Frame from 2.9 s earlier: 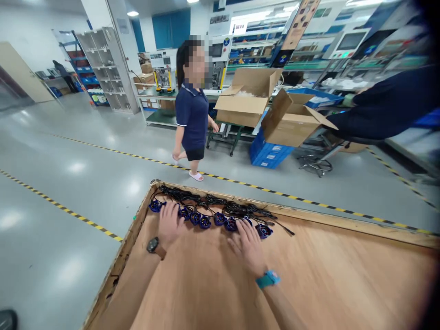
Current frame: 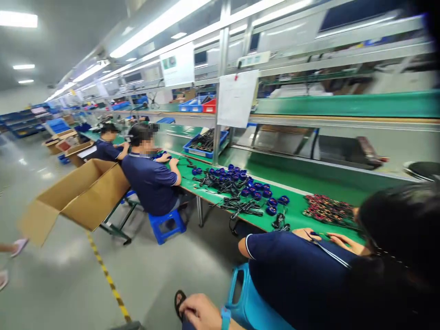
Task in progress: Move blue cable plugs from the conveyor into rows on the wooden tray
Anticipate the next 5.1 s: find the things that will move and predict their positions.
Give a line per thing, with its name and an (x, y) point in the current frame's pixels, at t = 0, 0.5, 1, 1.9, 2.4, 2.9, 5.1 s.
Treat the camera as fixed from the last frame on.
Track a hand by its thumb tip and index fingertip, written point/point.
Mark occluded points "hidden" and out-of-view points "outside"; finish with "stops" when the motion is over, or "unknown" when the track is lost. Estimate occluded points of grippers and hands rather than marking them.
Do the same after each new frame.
blue plug pair with black cables: (197, 171) (197, 171) (197, 171) (201, 168) (201, 158) (201, 161) hidden
blue plug pair with black cables: hidden hidden hidden hidden hidden (219, 153) outside
right hand: (185, 305)/(176, 305) (202, 228)/(199, 228) (223, 199)/(220, 202) (222, 169)/(220, 163) unknown

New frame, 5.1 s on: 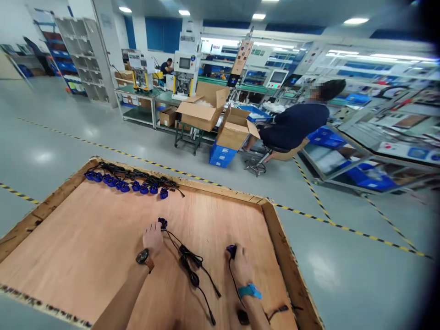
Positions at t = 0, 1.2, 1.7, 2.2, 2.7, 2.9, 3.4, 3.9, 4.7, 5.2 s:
blue plug pair with black cables: (162, 224) (175, 197) (168, 195) (164, 193) (175, 194) stops
blue plug pair with black cables: (232, 250) hidden (238, 258) (238, 258) (238, 256) (236, 257) (175, 259) (169, 267) (183, 201) (183, 201)
left hand: (170, 226)/(166, 220) (186, 198)/(179, 190) (167, 194)/(164, 185) (165, 193)/(162, 183) (227, 246)/(240, 238) (232, 246)/(240, 249) (184, 269)/(179, 251) (176, 276)/(184, 249) (202, 202)/(195, 194) (186, 200)/(183, 190)
right hand: (232, 251)/(235, 246) (177, 186)/(174, 182) (174, 197)/(174, 190) (170, 194)/(172, 186) (242, 258)/(249, 249) (239, 258)/(242, 247) (184, 243)/(177, 232) (218, 268)/(219, 248) (195, 190)/(192, 187) (189, 204)/(190, 195)

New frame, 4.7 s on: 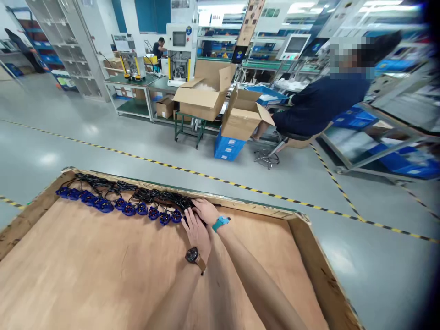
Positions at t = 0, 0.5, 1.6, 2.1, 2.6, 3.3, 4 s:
left hand: (204, 223)/(195, 212) (183, 223)/(179, 208) outside unknown
right hand: (194, 206)/(191, 201) (188, 226)/(189, 213) outside unknown

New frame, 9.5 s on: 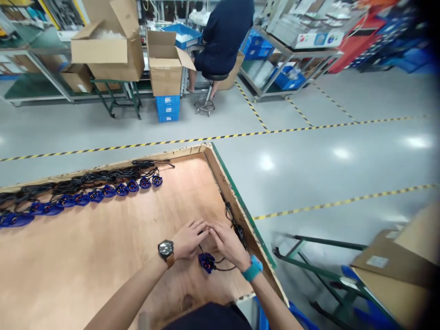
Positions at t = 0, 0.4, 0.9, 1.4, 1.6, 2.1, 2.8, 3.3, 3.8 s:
blue plug pair with black cables: (206, 258) (197, 246) (173, 243) (179, 250) (178, 251) (179, 195) (176, 180) (176, 182) (172, 180)
left hand: (196, 247)/(209, 230) (192, 232)/(189, 226) (171, 236)/(167, 234) (190, 258)/(186, 243) (188, 257)/(185, 243) (190, 195)/(184, 187) (186, 178)/(175, 170) (185, 183)/(176, 172) (170, 183)/(170, 173)
right hand: (212, 228)/(205, 225) (207, 265)/(207, 254) (185, 260)/(177, 251) (235, 242)/(224, 238) (223, 231)/(210, 220) (189, 176)/(187, 176) (169, 166)/(165, 160) (185, 163)/(180, 159) (176, 180)/(174, 170)

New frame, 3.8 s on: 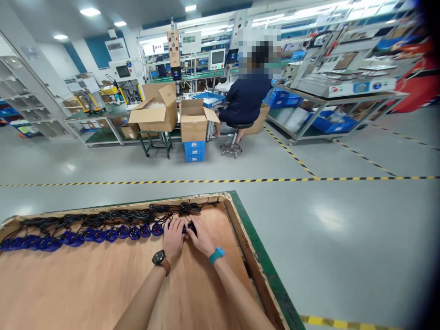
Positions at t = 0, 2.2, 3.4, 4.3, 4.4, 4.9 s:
blue plug pair with black cables: (186, 228) (195, 228) stops
left hand: (183, 233)/(184, 221) outside (65, 248)/(63, 230) (46, 246)/(44, 233) (47, 246)/(44, 233) (53, 252)/(51, 235)
right hand: (189, 230)/(189, 217) outside (65, 246)/(73, 234) (61, 246)/(64, 231) (61, 245)/(64, 231) (60, 253)/(65, 233)

